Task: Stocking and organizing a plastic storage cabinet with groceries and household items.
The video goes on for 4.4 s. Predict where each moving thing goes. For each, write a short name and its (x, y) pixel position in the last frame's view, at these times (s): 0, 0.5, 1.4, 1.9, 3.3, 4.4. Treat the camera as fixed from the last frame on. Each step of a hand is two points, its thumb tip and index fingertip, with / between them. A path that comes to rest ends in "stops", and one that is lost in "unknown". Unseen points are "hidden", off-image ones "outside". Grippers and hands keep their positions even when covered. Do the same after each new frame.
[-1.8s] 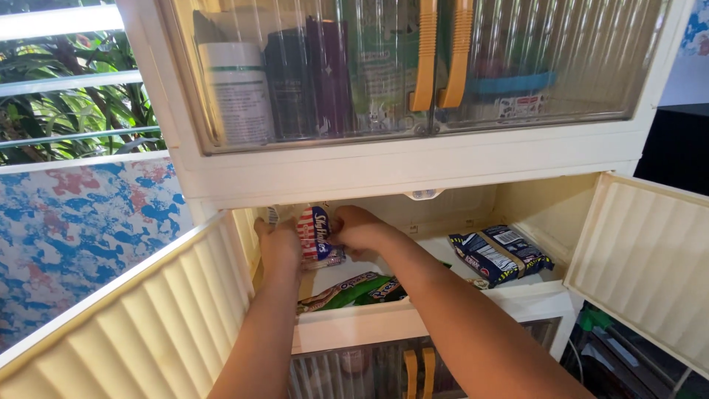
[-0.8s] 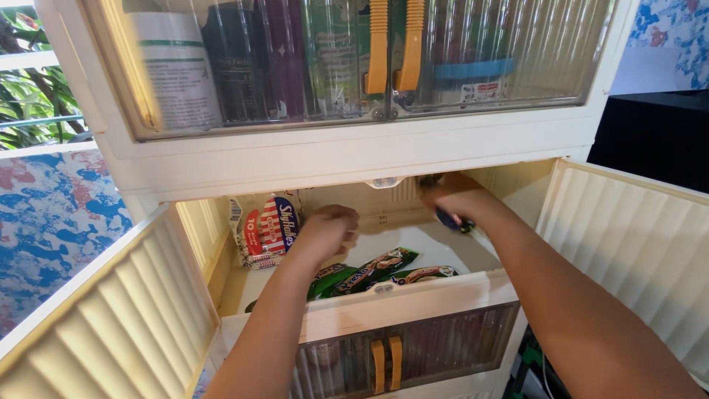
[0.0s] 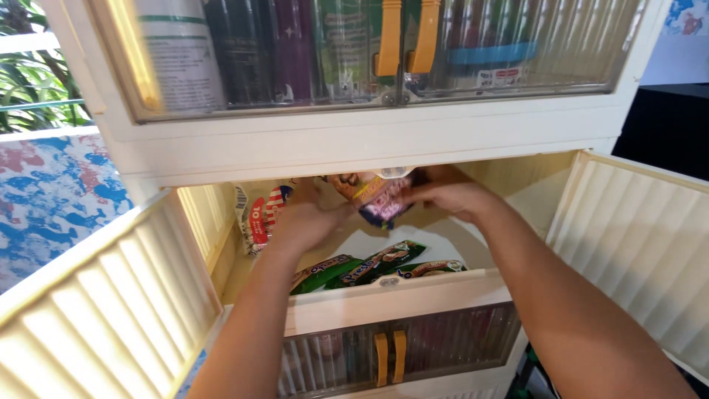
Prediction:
Nissin ramen pack: (377, 195) (414, 189) (458, 182) stops
pair of green Presto cookie packs: (354, 269) (354, 269) (354, 269) (354, 269) (350, 201) (374, 225)
left hand: (354, 207)/(332, 201) (399, 193)/(391, 160) (442, 168)/(438, 153) (413, 195)/(400, 195) (350, 208)/(360, 203) (349, 232)/(347, 220)
right hand: (398, 203)/(397, 183) (413, 167)/(416, 134) (471, 150)/(474, 144) (428, 202)/(418, 190) (367, 204)/(367, 198) (397, 236)/(375, 216)

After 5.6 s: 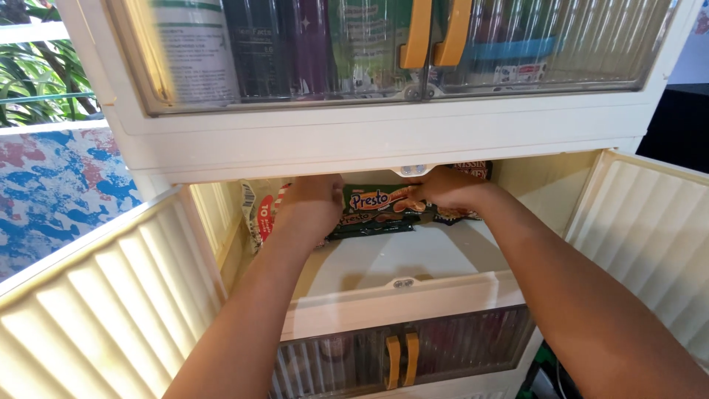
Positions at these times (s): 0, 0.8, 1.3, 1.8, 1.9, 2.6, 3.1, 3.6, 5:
single green Presto cookie pack: (379, 203) (381, 207) (366, 214) (425, 326) (425, 326) hidden hidden hidden hidden
cream ribbed cabinet door: (116, 305) (116, 305) (116, 305) (116, 305) (164, 261) (335, 266) hidden hidden (326, 279)
left hand: (336, 198)/(342, 194) (355, 221)/(358, 216) (378, 271)/(364, 248) unknown
right hand: (409, 198)/(407, 191) (382, 214)/(382, 206) (381, 238)/(377, 213) outside outside outside unknown

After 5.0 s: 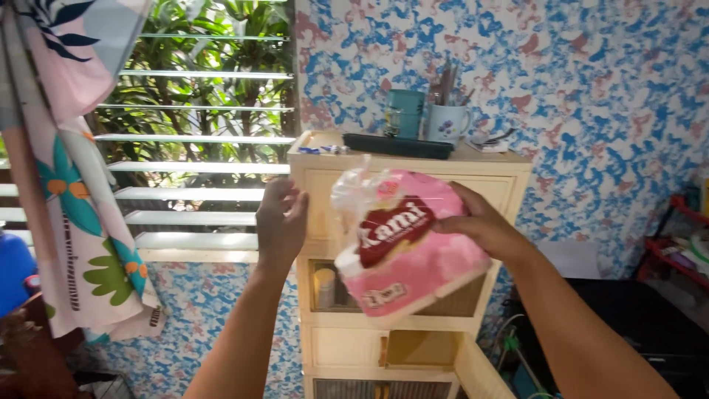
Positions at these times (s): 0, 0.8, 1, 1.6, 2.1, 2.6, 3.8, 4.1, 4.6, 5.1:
pink Kami bathroom tissue pack: (408, 244) (387, 223) (387, 215) (398, 212) (497, 269) outside outside outside stops
blue and white wrapped candies: (321, 150) (311, 145) (309, 144) (343, 135) (416, 235) (533, 392) outside outside outside outside
left hand: (304, 193)/(294, 184) (342, 151)/(335, 139) (339, 157)/(336, 143) (340, 132)/(342, 121) (411, 214)/(426, 218) (541, 370)/(553, 377) outside outside outside outside
right hand: (435, 227)/(430, 188) (427, 220)/(425, 182) (429, 209)/(428, 175) (444, 212)/(442, 178) (566, 279)/(553, 232) outside outside outside outside outside

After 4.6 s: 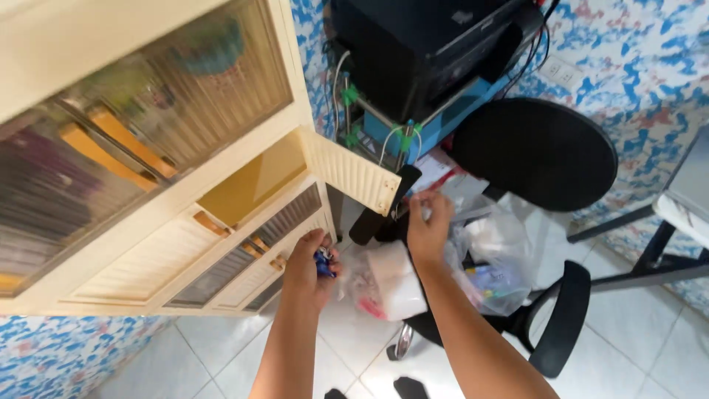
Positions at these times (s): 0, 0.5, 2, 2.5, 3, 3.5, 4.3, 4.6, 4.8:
pink Kami bathroom tissue pack: (382, 282) (382, 282) (338, 303) (424, 255) (413, 273) stops
blue and white wrapped candies: (323, 262) (327, 336) (348, 326) (347, 314) (346, 297) (44, 268) hidden hidden hidden
left hand: (320, 229)/(319, 232) (325, 314)/(327, 310) (352, 318)/(352, 315) (419, 257)/(420, 254) (352, 280)/(350, 275) (49, 226)/outside (142, 198)/(28, 147) (155, 176)/(32, 127) (164, 184)/(46, 127)
right hand: (411, 199)/(417, 197) (385, 327)/(394, 301) (361, 279)/(366, 270) (433, 244)/(447, 232) (364, 269)/(360, 270) (171, 105)/(186, 91) (152, 137)/(165, 62) (142, 135)/(158, 56) (152, 140)/(166, 62)

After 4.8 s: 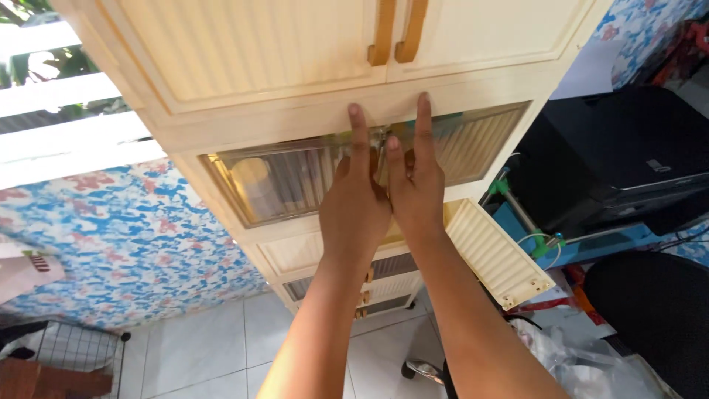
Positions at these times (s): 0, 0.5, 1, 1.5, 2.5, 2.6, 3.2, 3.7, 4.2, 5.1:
blue and white wrapped candies: hidden (359, 204) (377, 243) (380, 238) (400, 218) (413, 216) (430, 211) hidden hidden hidden
clear ribbed cabinet door with orange handle: (456, 150) (534, 185) (618, 197) stops
clear round plastic candy container: hidden hidden (449, 116) (453, 114) (448, 129) (447, 141) (446, 173) (451, 177) (450, 180) (453, 192)
translucent round plastic lid: hidden hidden hidden hidden (468, 103) (461, 114) (453, 159) (457, 161) (459, 163) (468, 148)
left hand: (378, 171)/(350, 109) (365, 197)/(348, 143) (394, 229)/(392, 223) (397, 232)/(390, 223) (428, 209)/(408, 177) (436, 204)/(409, 161) (455, 205)/(415, 147) (458, 188)/(425, 151) (456, 203)/(419, 161) (472, 219)/(410, 163)
right hand: (392, 140)/(429, 98) (503, 220)/(530, 189) (451, 137)/(473, 107) (431, 109)/(483, 74) (471, 111)/(497, 106) (471, 131)/(495, 125) (451, 200)/(463, 182) (436, 201)/(435, 172) (435, 203)/(434, 170) (468, 169)/(481, 159)

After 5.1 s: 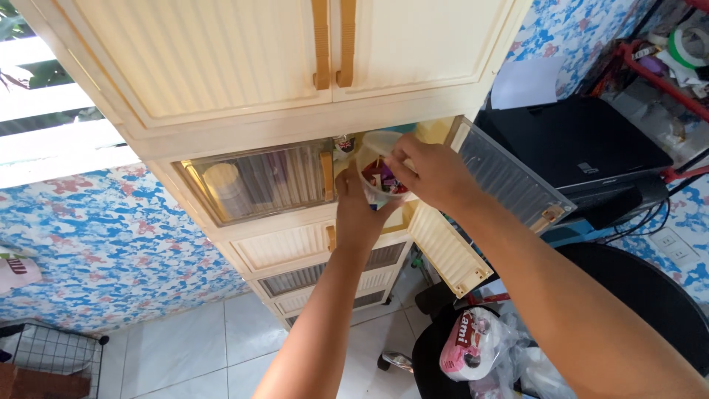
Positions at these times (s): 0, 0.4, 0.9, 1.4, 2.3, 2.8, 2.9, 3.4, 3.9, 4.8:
blue and white wrapped candies: hidden (352, 183) (388, 165) hidden hidden (377, 239) (377, 235) hidden hidden hidden
clear round plastic candy container: (383, 181) (389, 178) (393, 164) (385, 180) (390, 179) (392, 236) (390, 232) (393, 189) (394, 165) (402, 119)
translucent round plastic lid: (390, 147) (395, 142) (390, 135) (388, 141) (393, 164) (392, 231) (391, 227) (396, 172) (396, 150) hidden
left hand: (402, 203)/(353, 159) (316, 155)/(332, 155) (334, 130)/(357, 124) (347, 155)/(356, 148) (374, 185)/(355, 185) (367, 204)/(375, 203) (363, 199)/(370, 199) (360, 165)/(369, 172) (409, 196)/(374, 141) (399, 123)/(377, 97)
right hand: (390, 163)/(400, 156) (393, 156)/(406, 154) (389, 145)/(403, 142) (388, 155)/(402, 150) (394, 178)/(402, 166) (388, 192)/(372, 197) (391, 188)/(376, 196) (428, 152)/(402, 159) (447, 134)/(416, 134) (406, 117)/(422, 97)

